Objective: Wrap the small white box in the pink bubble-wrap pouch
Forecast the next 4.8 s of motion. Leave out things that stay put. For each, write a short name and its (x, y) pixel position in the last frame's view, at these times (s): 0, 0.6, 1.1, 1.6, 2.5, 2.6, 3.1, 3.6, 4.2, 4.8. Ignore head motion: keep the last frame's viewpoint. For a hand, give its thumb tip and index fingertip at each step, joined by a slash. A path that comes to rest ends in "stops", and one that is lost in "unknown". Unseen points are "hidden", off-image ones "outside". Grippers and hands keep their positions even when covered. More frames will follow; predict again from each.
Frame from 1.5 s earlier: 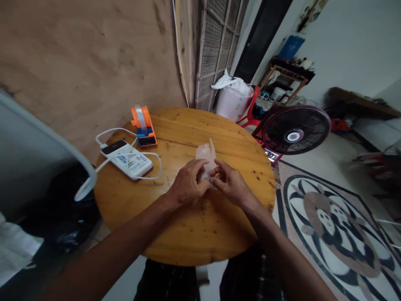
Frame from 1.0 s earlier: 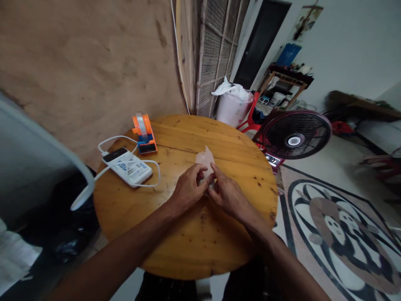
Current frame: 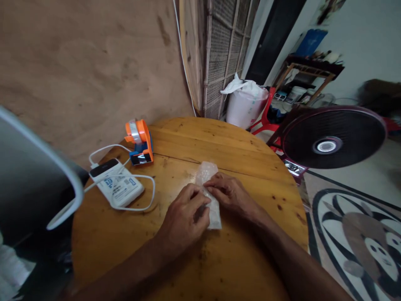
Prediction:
pink bubble-wrap sheet: (209, 192) (209, 192) (208, 190) (212, 186) (213, 199) (216, 204) (211, 217) (206, 220) (204, 208) (207, 212)
left hand: (204, 207)/(213, 206) (205, 208)/(212, 208) (205, 208)/(213, 210) (205, 210)/(211, 210) (203, 210)/(208, 210) (203, 210)/(206, 212) (201, 217)/(204, 215) (194, 235)/(204, 219) (198, 213)/(204, 202) (210, 235)/(219, 207)
right hand: (210, 189)/(203, 190) (224, 174)/(220, 178) (212, 173)/(219, 181) (210, 177)/(212, 172) (214, 208)/(215, 206) (217, 213)/(214, 211) (218, 235)/(207, 229) (216, 236)/(203, 228) (213, 241)/(207, 206) (213, 229)/(208, 206)

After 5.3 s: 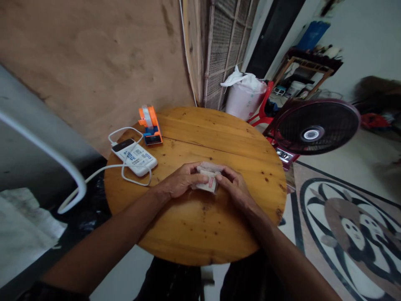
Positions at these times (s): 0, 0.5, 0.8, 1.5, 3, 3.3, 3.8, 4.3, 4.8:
left hand: (209, 180)/(214, 168) (209, 179)/(213, 170) (209, 181)/(214, 173) (207, 172)/(210, 167) (201, 171)/(204, 162) (205, 181)/(207, 162) (207, 182)/(211, 165) (206, 184)/(211, 168) (201, 179)/(208, 169)
right hand: (217, 176)/(211, 169) (215, 175)/(214, 161) (215, 165)/(212, 167) (211, 174)/(206, 175) (219, 191)/(224, 164) (222, 188)/(228, 164) stops

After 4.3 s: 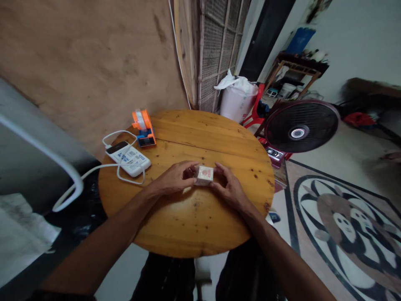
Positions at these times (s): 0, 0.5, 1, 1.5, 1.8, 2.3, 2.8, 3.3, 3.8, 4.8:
left hand: (197, 181)/(202, 166) (192, 177)/(199, 167) (191, 176)/(200, 169) (193, 179)/(200, 173) (190, 176)/(198, 166) (195, 174)/(200, 167) (199, 180)/(203, 160) (202, 181)/(203, 159) (202, 179)/(200, 156) (199, 188)/(204, 170)
right hand: (212, 183)/(215, 164) (212, 184)/(217, 163) (213, 186)/(216, 164) (212, 184)/(214, 165) (212, 185)/(216, 164) (214, 183)/(216, 165) (212, 177)/(210, 170) (209, 171)/(208, 175) (210, 164)/(207, 167) (216, 145)/(216, 149)

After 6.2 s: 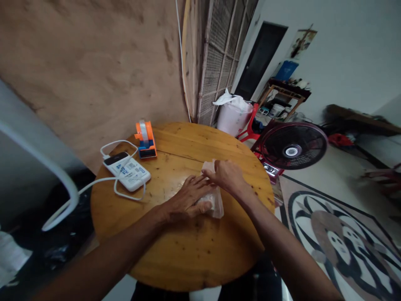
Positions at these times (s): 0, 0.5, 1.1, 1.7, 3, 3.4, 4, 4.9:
pink bubble-wrap sheet: (212, 192) (216, 187) (216, 187) (211, 181) (208, 197) (207, 197) (203, 195) (199, 201)
left hand: (213, 207)/(220, 187) (210, 201)/(214, 184) (214, 188)/(205, 180) (186, 172)/(187, 171) (205, 229)/(208, 235) (208, 217)/(213, 184) (211, 228)/(209, 184) (234, 262)/(241, 249)
right hand: (207, 169)/(217, 171) (231, 170)/(232, 177) (231, 172)/(230, 179) (235, 174)/(231, 177) (233, 175)/(232, 176) (233, 174)/(234, 169) (216, 192)/(211, 182) (205, 182)/(198, 178)

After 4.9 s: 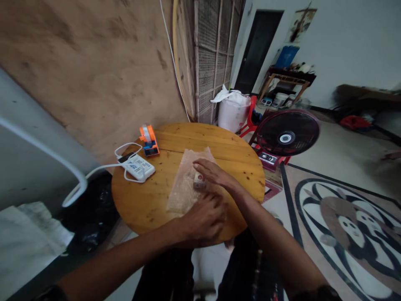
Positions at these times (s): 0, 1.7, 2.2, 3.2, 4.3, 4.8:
pink bubble-wrap sheet: (191, 182) (199, 176) (192, 174) stops
small white box with red logo: (200, 181) (240, 174) stops
left hand: (221, 226)/(227, 216) (202, 195)/(201, 174) unknown
right hand: (195, 167)/(191, 166) (238, 173)/(239, 160) (183, 171)/(191, 168) (211, 173)/(209, 165) (210, 189)/(207, 168) (207, 190)/(208, 167)

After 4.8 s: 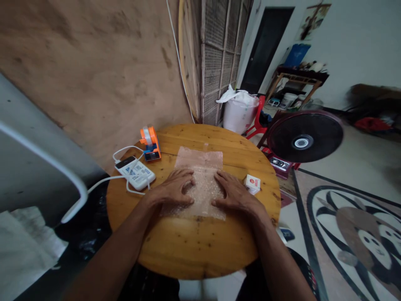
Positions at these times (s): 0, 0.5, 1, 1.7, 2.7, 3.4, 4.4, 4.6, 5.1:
left hand: (190, 202)/(193, 187) (194, 203)/(196, 185) (195, 192)/(195, 183) (199, 179)/(196, 162) (206, 207)/(211, 171) (212, 202)/(214, 179) (215, 205)/(217, 181) stops
right hand: (213, 204)/(215, 176) (199, 184)/(194, 179) (212, 189)/(208, 171) (213, 191)/(211, 169) (217, 200)/(211, 170) (215, 197)/(212, 168) (218, 191)/(215, 164) (227, 186)/(224, 161) (246, 186)/(244, 168)

